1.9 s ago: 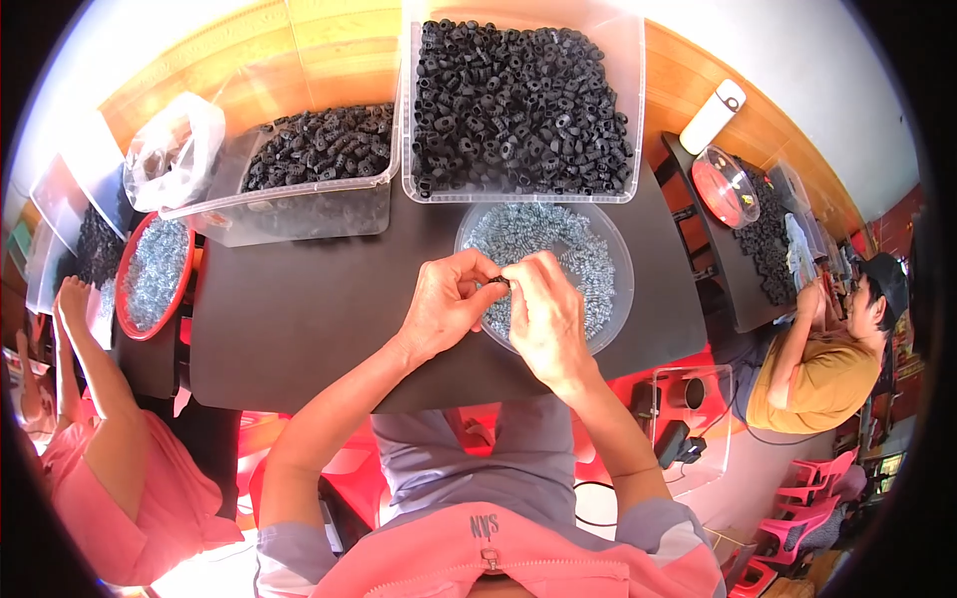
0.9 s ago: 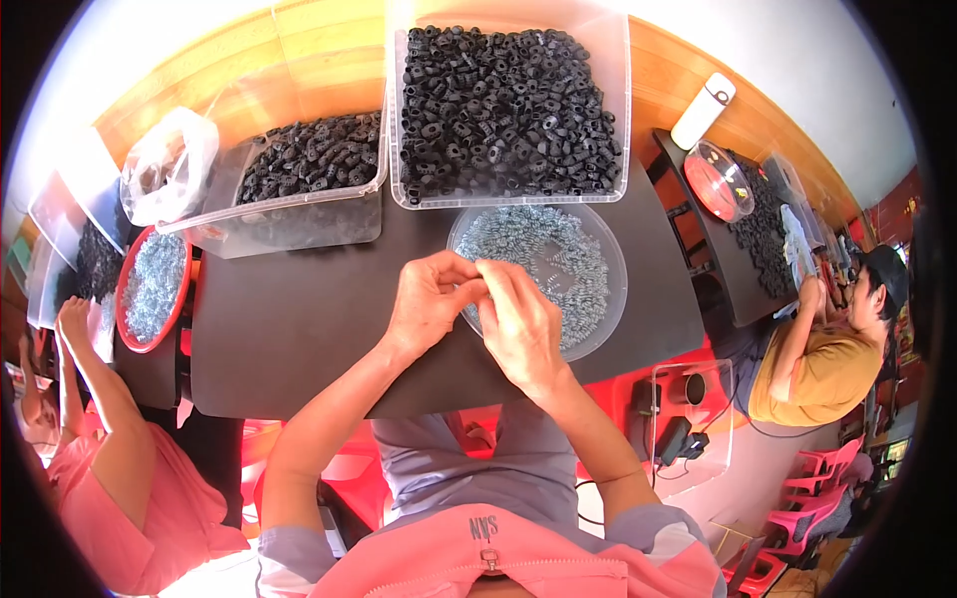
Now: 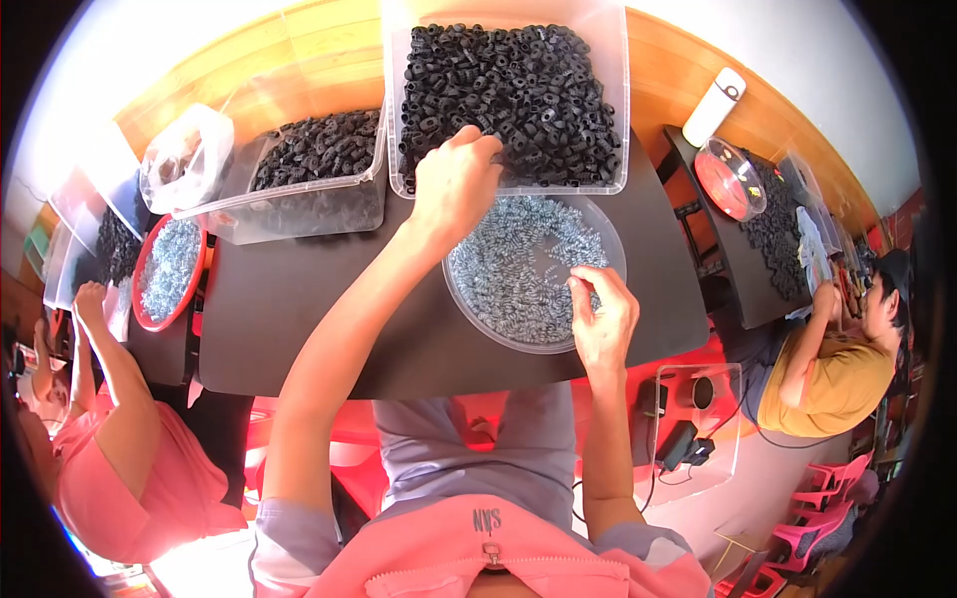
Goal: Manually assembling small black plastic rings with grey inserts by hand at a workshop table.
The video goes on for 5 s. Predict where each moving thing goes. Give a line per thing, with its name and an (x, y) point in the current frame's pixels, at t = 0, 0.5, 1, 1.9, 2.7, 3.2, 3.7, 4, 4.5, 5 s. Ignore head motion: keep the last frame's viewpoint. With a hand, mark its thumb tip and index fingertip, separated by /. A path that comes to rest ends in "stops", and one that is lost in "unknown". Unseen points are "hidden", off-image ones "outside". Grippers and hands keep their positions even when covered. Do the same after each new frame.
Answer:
black plastic ring: hidden hidden hidden hidden (507, 257) (508, 257) (517, 276) (516, 269) stops
left hand: (497, 167)/(496, 150) (496, 170)/(502, 157) (491, 164)/(495, 155) (489, 186)/(504, 186) (503, 258)/(509, 247) (505, 264)/(508, 246) (514, 279)/(516, 268) (516, 275)/(518, 264) stops
right hand: (578, 280)/(582, 271) (578, 280)/(578, 272) (560, 266)/(557, 261) (570, 258)/(564, 245) (569, 267)/(564, 261) (560, 257)/(563, 253) (526, 278)/(534, 271) (522, 277)/(530, 268) (554, 170)/(556, 164) (513, 155)/(509, 145)

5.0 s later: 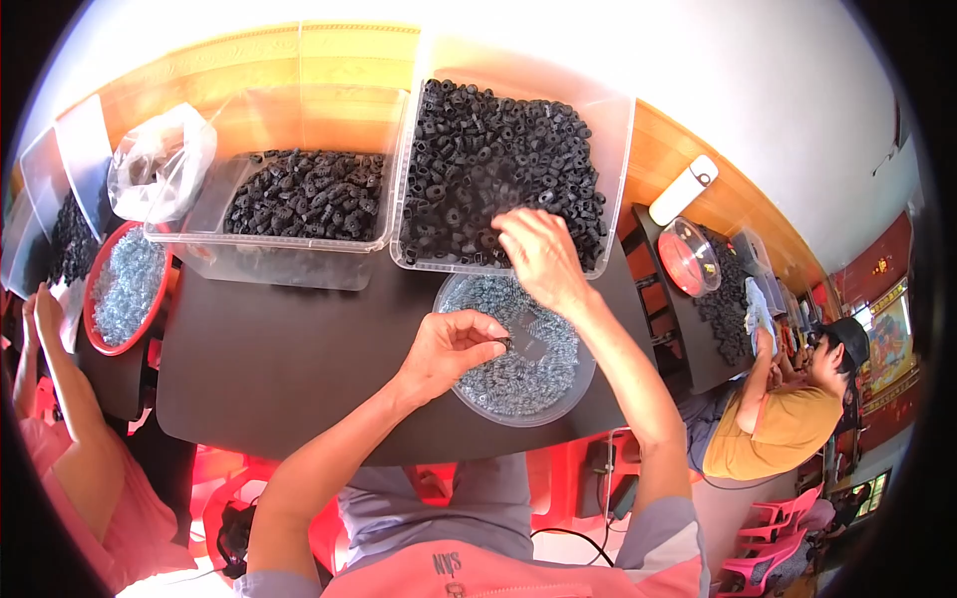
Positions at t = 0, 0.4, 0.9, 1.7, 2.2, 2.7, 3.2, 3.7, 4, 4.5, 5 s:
small black plastic insert: hidden hidden hidden (531, 319) (515, 351) (512, 357) (504, 349) hidden hidden hidden hidden
left hand: (499, 348)/(503, 335) (496, 346)/(499, 334) (496, 347)/(500, 334) (499, 338)/(504, 327) (502, 357)/(506, 343) (499, 362)/(503, 354) (494, 355)/(495, 345) (486, 348)/(485, 340) (483, 345)/(482, 339) (491, 338)/(492, 330) (497, 338)/(496, 334)
right hand: (506, 233)/(501, 222) (546, 153)/(532, 140) (522, 208)/(531, 204) (538, 319)/(531, 310) (520, 355)/(518, 348) (515, 361)/(522, 359) (508, 356)/(518, 352) (488, 359)/(507, 338) (491, 355)/(504, 337) (492, 350)/(507, 329) (490, 349)/(507, 316)

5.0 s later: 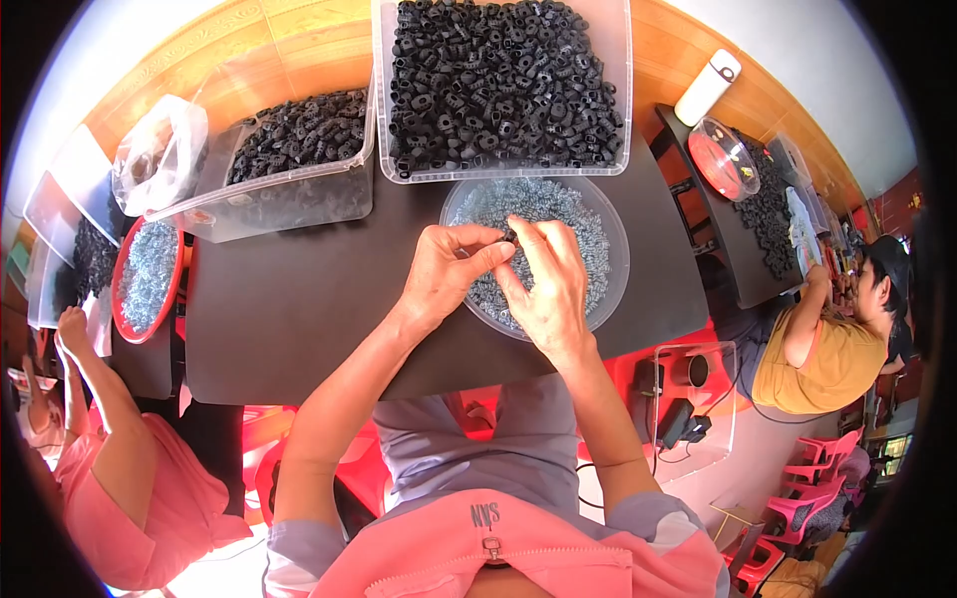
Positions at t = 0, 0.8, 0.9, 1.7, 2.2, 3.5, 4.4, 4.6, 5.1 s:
black plastic ring: hidden hidden hidden hidden hidden (520, 265) (521, 241) (522, 241) (512, 232)
left hand: (511, 247)/(512, 244) (509, 247)/(511, 241) (504, 241)/(504, 232) (471, 171)/(479, 144) (485, 167)/(485, 155) (527, 276)/(536, 249) (517, 252)/(521, 235) (518, 250)/(520, 234) (507, 243)/(504, 227)
right hand: (507, 261)/(517, 220) (505, 266)/(521, 228) (506, 267)/(524, 224) (598, 265)/(602, 256) (558, 245)/(558, 242) (536, 269)/(539, 259) (538, 244)/(544, 236) (532, 245)/(538, 234) (542, 137)/(540, 130)

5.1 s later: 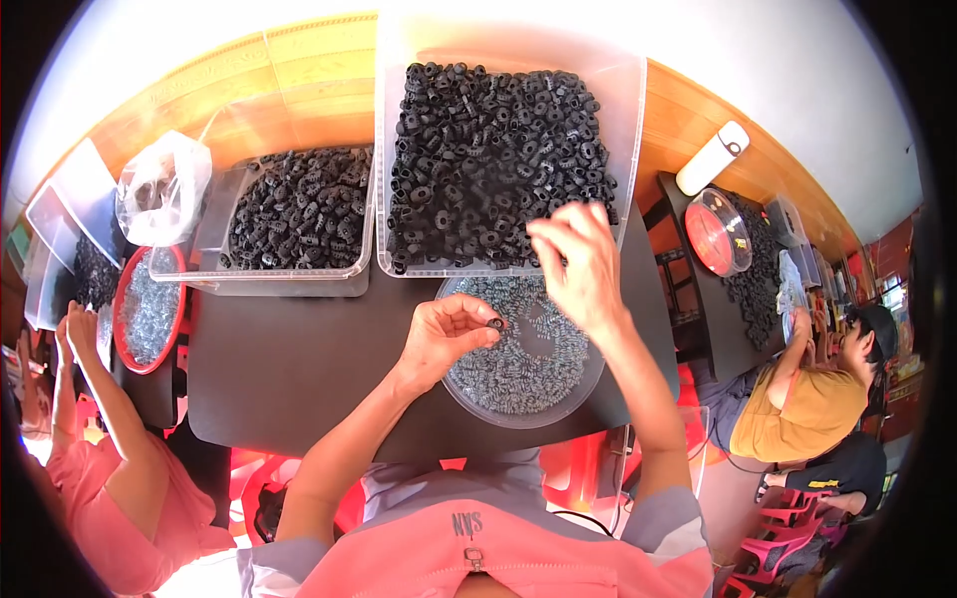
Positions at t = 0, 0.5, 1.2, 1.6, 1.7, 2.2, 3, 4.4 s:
left hand: (490, 335)/(488, 319) (494, 337)/(493, 322) (492, 330)/(493, 316) (502, 344)/(508, 329) (502, 346)/(508, 332) (501, 349)/(509, 332) (495, 339)/(495, 330) (283, 204)/(271, 169)
right hand: (533, 238)/(532, 230) (518, 195)/(516, 180) (537, 259)/(532, 243) (532, 342)/(528, 328) (525, 346)/(521, 331) (520, 342)/(522, 333) (500, 351)/(514, 332) (569, 330)/(575, 322)

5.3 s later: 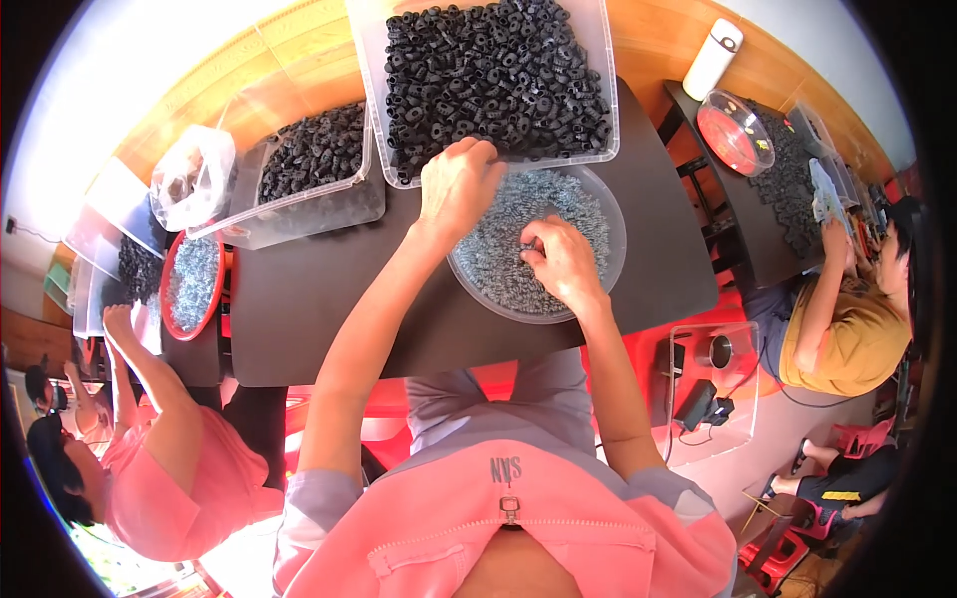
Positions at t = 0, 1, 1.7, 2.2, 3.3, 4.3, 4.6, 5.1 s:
small grey metal spring: hidden (541, 234) (514, 232) hidden hidden hidden hidden hidden
small grey metal spring: hidden hidden hidden hidden hidden (543, 226) (539, 226) (511, 242)
left hand: (498, 169)/(490, 161) (490, 234)/(496, 223) (493, 240)/(497, 225) (493, 237)/(497, 225) (495, 238)/(499, 226) (495, 239)/(499, 227) (496, 239)/(501, 227) (502, 249)/(508, 236)
right hand: (531, 250)/(533, 242) (548, 236)/(550, 228) (519, 235)/(519, 225) (562, 203)/(566, 191) (571, 238)/(575, 233) (552, 222)/(547, 217) (548, 223)/(542, 217) (515, 245)/(518, 237)

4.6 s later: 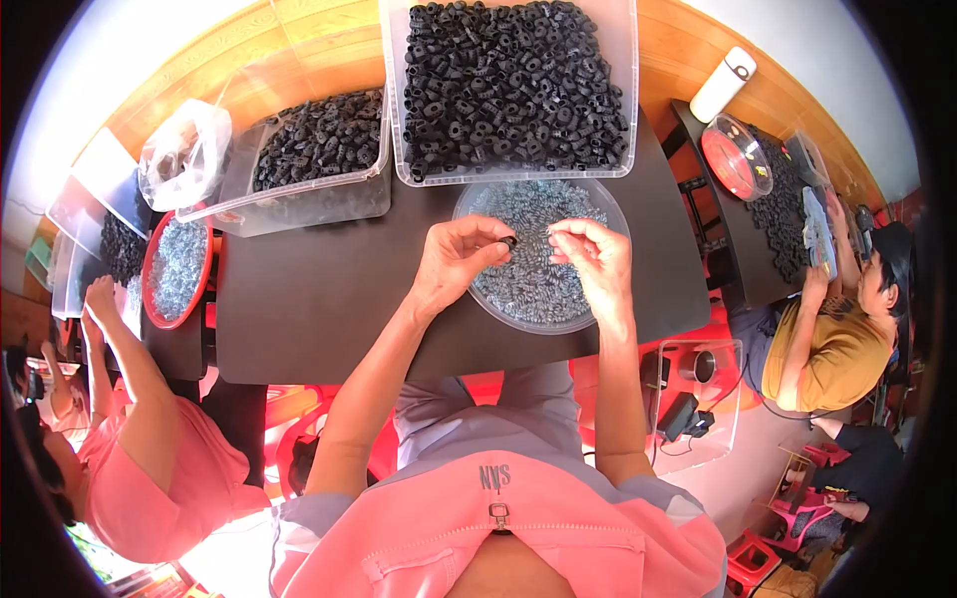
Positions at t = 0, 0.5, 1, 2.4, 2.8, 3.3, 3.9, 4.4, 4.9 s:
small grey metal spring: (547, 236) (519, 250) hidden hidden hidden hidden hidden hidden hidden
small black plastic insert: hidden hidden hidden hidden hidden hidden (522, 115) (529, 250) (527, 250)
right hand: (556, 234)/(551, 227) (523, 254)/(526, 246) (544, 175)/(546, 172) (491, 188)/(494, 177) (502, 143)/(502, 133) (524, 67)/(522, 58) (534, 120)/(536, 114) (536, 250)/(534, 237) (535, 250)/(533, 239)

